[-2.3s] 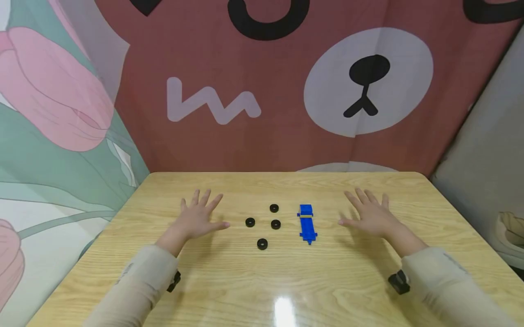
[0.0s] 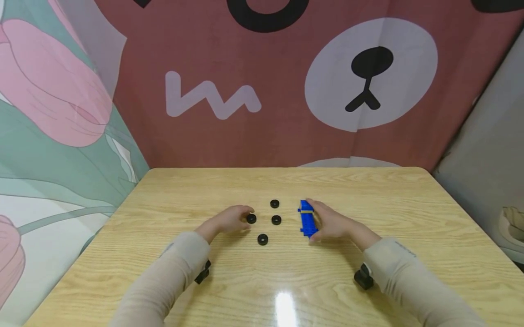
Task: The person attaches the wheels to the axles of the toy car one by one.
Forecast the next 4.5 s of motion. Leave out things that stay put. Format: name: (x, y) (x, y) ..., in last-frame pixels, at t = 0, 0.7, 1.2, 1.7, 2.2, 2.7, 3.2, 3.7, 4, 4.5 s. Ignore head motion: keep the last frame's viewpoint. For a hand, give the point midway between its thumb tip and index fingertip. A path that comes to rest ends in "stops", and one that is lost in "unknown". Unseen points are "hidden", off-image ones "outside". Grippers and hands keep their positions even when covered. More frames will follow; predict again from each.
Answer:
blue toy car body: (308, 219) (308, 218) (308, 218) (310, 218) (308, 214) (306, 213) (305, 210) (302, 208) stops
black toy wheel: (251, 218) (252, 219) (252, 219) (251, 220) (251, 218) (254, 216) (263, 214) (271, 213) (274, 213) (281, 214)
left hand: (255, 219) (255, 221) (256, 221) (255, 222) (256, 221) (258, 218) (267, 216) (276, 215) (279, 215) (285, 216)
right hand: (310, 219) (307, 219) (306, 218) (309, 217) (309, 213) (308, 212) (308, 210) (306, 208) stops

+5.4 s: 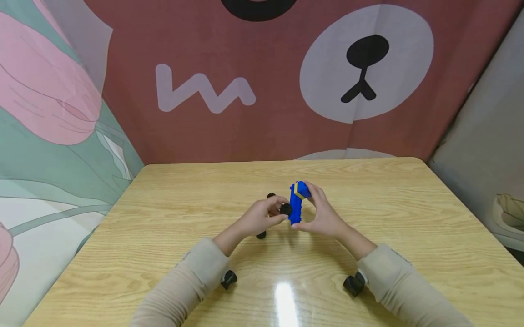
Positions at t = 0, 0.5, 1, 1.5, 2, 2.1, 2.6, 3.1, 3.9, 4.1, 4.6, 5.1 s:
right hand: (300, 202) (301, 203) (302, 202) (302, 202) (293, 212) (293, 213) (295, 204) stops

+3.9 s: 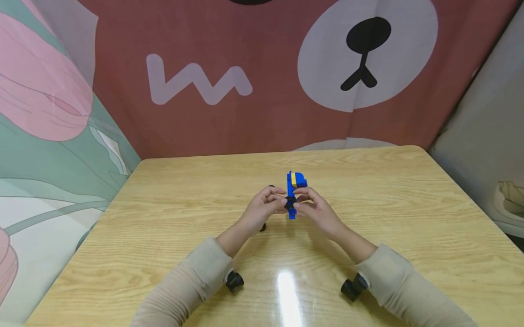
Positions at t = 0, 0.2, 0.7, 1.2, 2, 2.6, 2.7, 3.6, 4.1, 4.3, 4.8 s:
left hand: (288, 197) (288, 197) (290, 200) (293, 202) (289, 205) stops

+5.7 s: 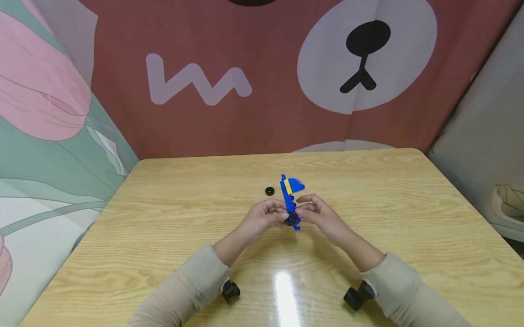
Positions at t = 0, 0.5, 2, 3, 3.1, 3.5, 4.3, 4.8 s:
blue toy car body: (290, 201) (297, 214) (299, 221) (299, 223) stops
black toy wheel: (292, 219) (296, 232) (297, 237) (298, 239) (298, 240) (300, 240) (294, 242) (293, 243)
black toy wheel: hidden hidden (259, 228) (260, 231) (259, 231) (261, 231) (269, 215) (278, 214)
left hand: (291, 213) (297, 224) (263, 223) (264, 233) (264, 234) (266, 234) (274, 217) (283, 215)
right hand: (299, 205) (307, 196) (307, 202) (307, 203) (307, 203) (308, 205) (305, 207) (305, 209)

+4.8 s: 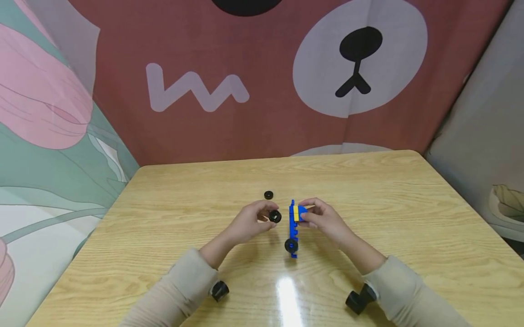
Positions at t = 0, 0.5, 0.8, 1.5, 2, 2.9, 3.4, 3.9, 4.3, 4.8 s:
black toy wheel: (275, 216) (282, 215) (285, 215) (288, 216) (289, 217) (291, 216) (292, 218) stops
left hand: (280, 217) (286, 217) (290, 217) (293, 218) (294, 218) (294, 212) (293, 215) stops

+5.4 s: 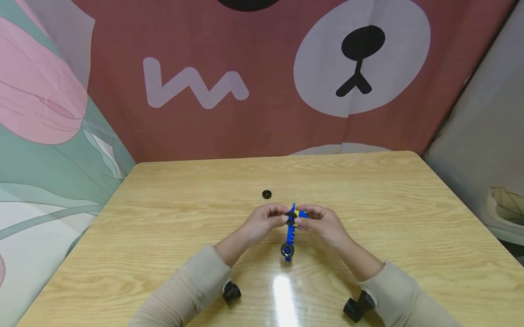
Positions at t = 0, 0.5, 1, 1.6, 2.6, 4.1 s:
blue toy car body: (291, 233) (289, 233) (288, 234) (288, 236) (285, 234) (288, 221)
black toy wheel: (287, 250) (285, 251) (280, 250) (276, 248) (270, 244) (284, 238)
left hand: (291, 216) (288, 216) (285, 215) (289, 218) (290, 210) (281, 204)
right hand: (298, 215) (298, 217) (299, 218) (297, 220) (294, 219) (296, 232)

